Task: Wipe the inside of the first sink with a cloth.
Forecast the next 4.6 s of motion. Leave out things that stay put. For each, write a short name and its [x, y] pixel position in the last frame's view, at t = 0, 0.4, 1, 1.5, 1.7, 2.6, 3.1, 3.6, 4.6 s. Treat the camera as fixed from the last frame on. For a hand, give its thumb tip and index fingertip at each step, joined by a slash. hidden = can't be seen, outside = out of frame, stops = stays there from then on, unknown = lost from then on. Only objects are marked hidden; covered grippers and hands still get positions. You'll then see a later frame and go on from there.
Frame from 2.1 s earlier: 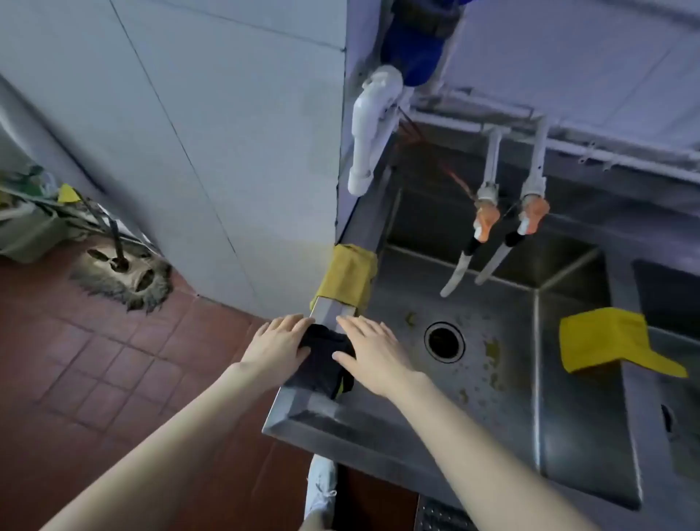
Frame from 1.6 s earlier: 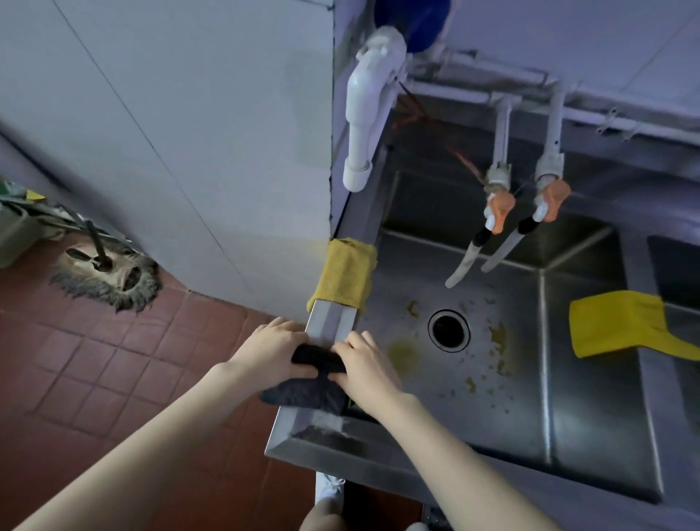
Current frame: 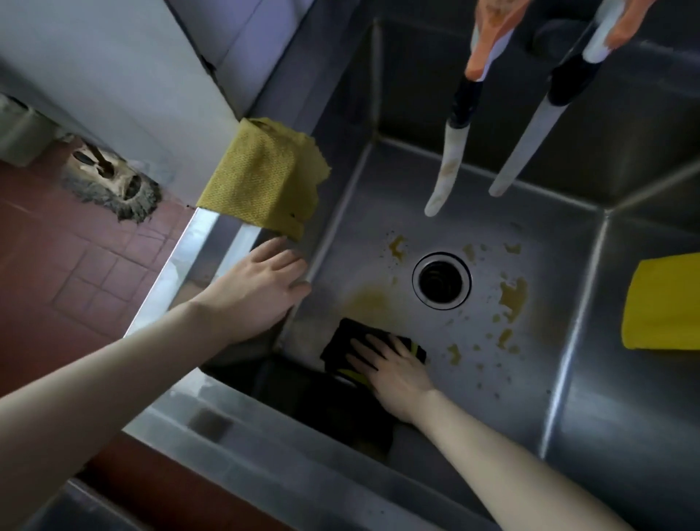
dark gray cloth with yellow trim: [370, 355] [364, 330] [335, 311] [346, 330] [372, 285] [366, 236] [349, 300] [393, 224] [498, 210]
left hand: [297, 285]/[299, 289] [290, 260]/[293, 265] [286, 255]/[296, 259] [315, 246]/[317, 249] [318, 201]/[318, 201] [311, 202]/[319, 199] [306, 200]/[314, 197] [347, 298]/[355, 266] [390, 310]/[393, 280]
right hand: [373, 380]/[349, 347] [364, 351]/[342, 314] [332, 340]/[305, 309] [358, 358]/[322, 328] [377, 306]/[351, 276] [358, 258]/[346, 221] [347, 336]/[321, 304] [397, 243]/[370, 216] [484, 232]/[472, 203]

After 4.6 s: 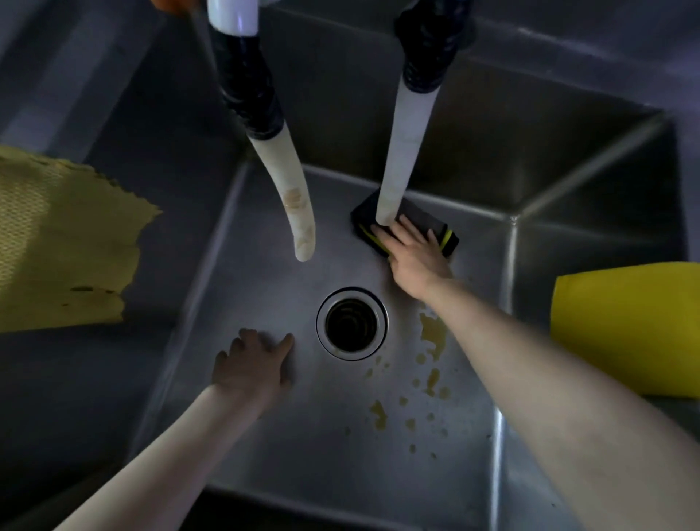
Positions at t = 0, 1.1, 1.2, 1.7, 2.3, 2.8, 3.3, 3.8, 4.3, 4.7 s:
dark gray cloth with yellow trim: [405, 228] [459, 312] [447, 348] [428, 336] [335, 347] [287, 393] [295, 386] [426, 463] [467, 363] [450, 477]
left hand: [290, 375]/[293, 332] [302, 373]/[307, 331] [299, 373]/[308, 331] [290, 376]/[305, 337] [248, 387]/[266, 352] [227, 406]/[257, 379] [251, 412]/[277, 384] [364, 497]/[404, 452] [419, 379]/[443, 346] [398, 488]/[421, 478]
right hand: [394, 255]/[375, 223] [457, 352]/[439, 300] [445, 393]/[418, 340] [404, 363]/[405, 318] [334, 381]/[310, 327] [296, 427]/[268, 392] [304, 412]/[274, 388] [431, 489]/[406, 453] [468, 382]/[448, 346] [448, 485]/[417, 457]

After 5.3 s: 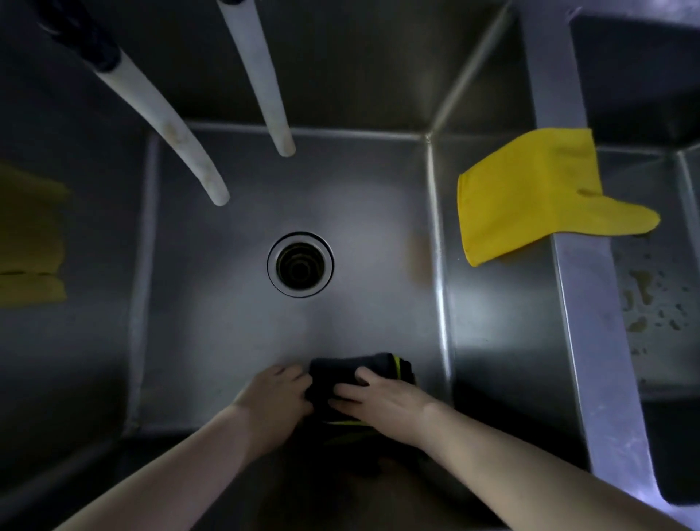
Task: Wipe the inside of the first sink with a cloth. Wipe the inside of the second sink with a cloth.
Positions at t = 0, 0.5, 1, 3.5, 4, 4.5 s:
dark gray cloth with yellow trim: [358, 389] [329, 372] [387, 283] [517, 396] outside outside
left hand: [304, 409]/[314, 399] [290, 390]/[314, 355] [347, 301]/[357, 265] [476, 434]/[465, 410] outside outside
right hand: [360, 403]/[326, 394] [351, 381]/[312, 367] [387, 296]/[366, 275] [498, 492]/[546, 454] outside outside

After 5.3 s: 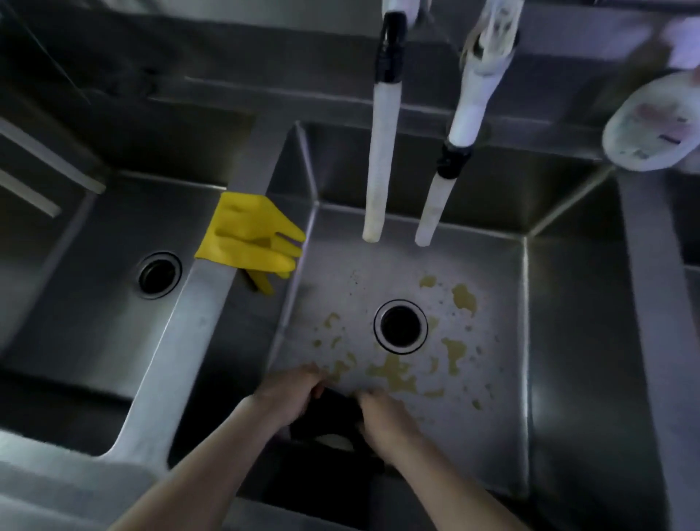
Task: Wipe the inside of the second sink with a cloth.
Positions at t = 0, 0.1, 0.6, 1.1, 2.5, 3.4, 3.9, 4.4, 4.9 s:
dark gray cloth with yellow trim: [331, 418] [334, 413] [339, 397] [321, 371] [354, 294] [424, 361] [465, 408] [476, 325] [495, 323]
left hand: [323, 389]/[309, 404] [313, 392]/[316, 403] [261, 385]/[272, 375] [250, 348]/[259, 347] [285, 324]/[293, 313] [360, 384]/[370, 358] [382, 398]/[395, 370] [398, 384]/[407, 358] [403, 370]/[415, 344]
right hand: [365, 416]/[355, 395] [367, 415]/[348, 384] [356, 426]/[325, 391] [316, 399]/[297, 369] [347, 323]/[335, 297] [424, 394]/[407, 361] [459, 438]/[450, 400] [461, 350]/[458, 319] [474, 335]/[487, 310]

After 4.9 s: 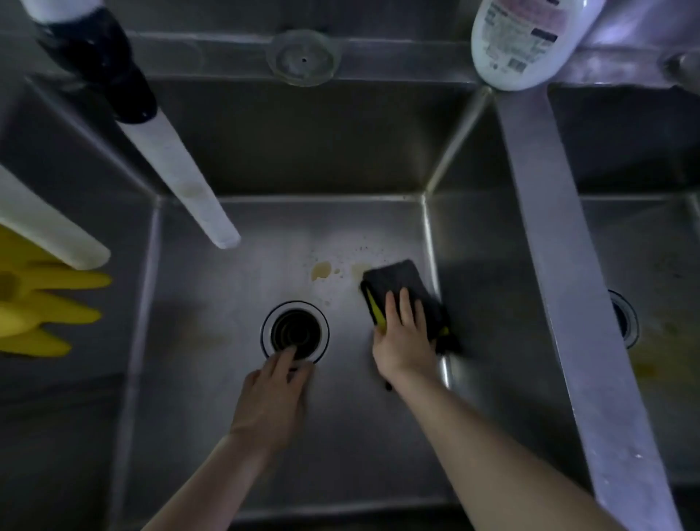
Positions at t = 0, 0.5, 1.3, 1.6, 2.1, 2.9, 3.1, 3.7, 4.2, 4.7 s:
dark gray cloth with yellow trim: [402, 304] [328, 263] [271, 264] [246, 368] [269, 332] [308, 444] [311, 460] [396, 401] [389, 366] [492, 376]
left hand: [300, 392]/[313, 354] [268, 375]/[273, 335] [227, 390]/[232, 340] [205, 410]/[202, 359] [230, 346]/[238, 314] [269, 428]/[280, 397] [274, 433]/[287, 409] [360, 366]/[365, 358] [360, 355]/[364, 343] [444, 353]/[467, 332]
right hand: [381, 325]/[392, 291] [324, 298]/[310, 261] [257, 295]/[247, 261] [245, 408]/[215, 377] [272, 363]/[245, 330] [327, 415]/[309, 381] [339, 442]/[325, 409] [419, 367]/[417, 361] [428, 361]/[422, 344] [574, 388]/[559, 348]

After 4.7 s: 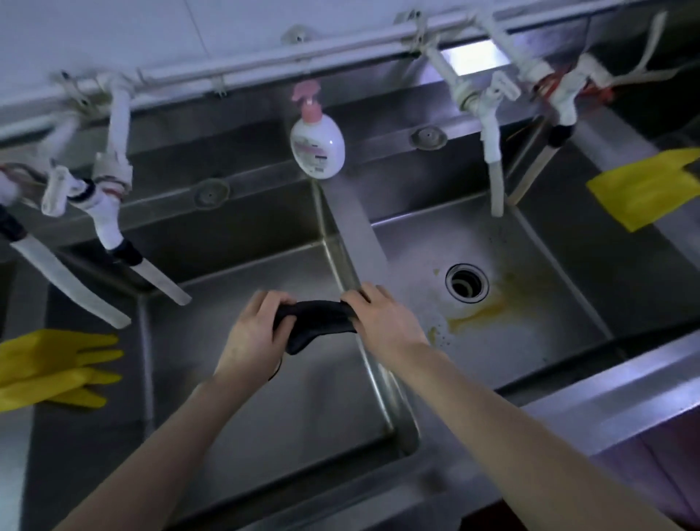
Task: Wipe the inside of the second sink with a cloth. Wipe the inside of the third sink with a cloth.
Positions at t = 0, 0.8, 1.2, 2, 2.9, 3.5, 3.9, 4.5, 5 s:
dark gray cloth with yellow trim: [315, 322] [508, 318] [483, 322] [468, 334] [417, 299] [406, 285] [401, 261] [514, 305] [537, 302]
left hand: [289, 318]/[292, 305] [476, 313]/[481, 296] [452, 314]/[454, 307] [433, 329]/[436, 313] [414, 276]/[412, 274] [396, 236]/[396, 235] [396, 238]/[397, 235] [463, 314]/[459, 295] [492, 319]/[482, 299]
right hand: [358, 317]/[348, 301] [538, 312]/[522, 299] [505, 314]/[496, 308] [476, 345]/[450, 328] [410, 314]/[395, 292] [398, 304]/[386, 282] [398, 279]/[385, 260] [513, 324]/[495, 300] [543, 319]/[520, 297]

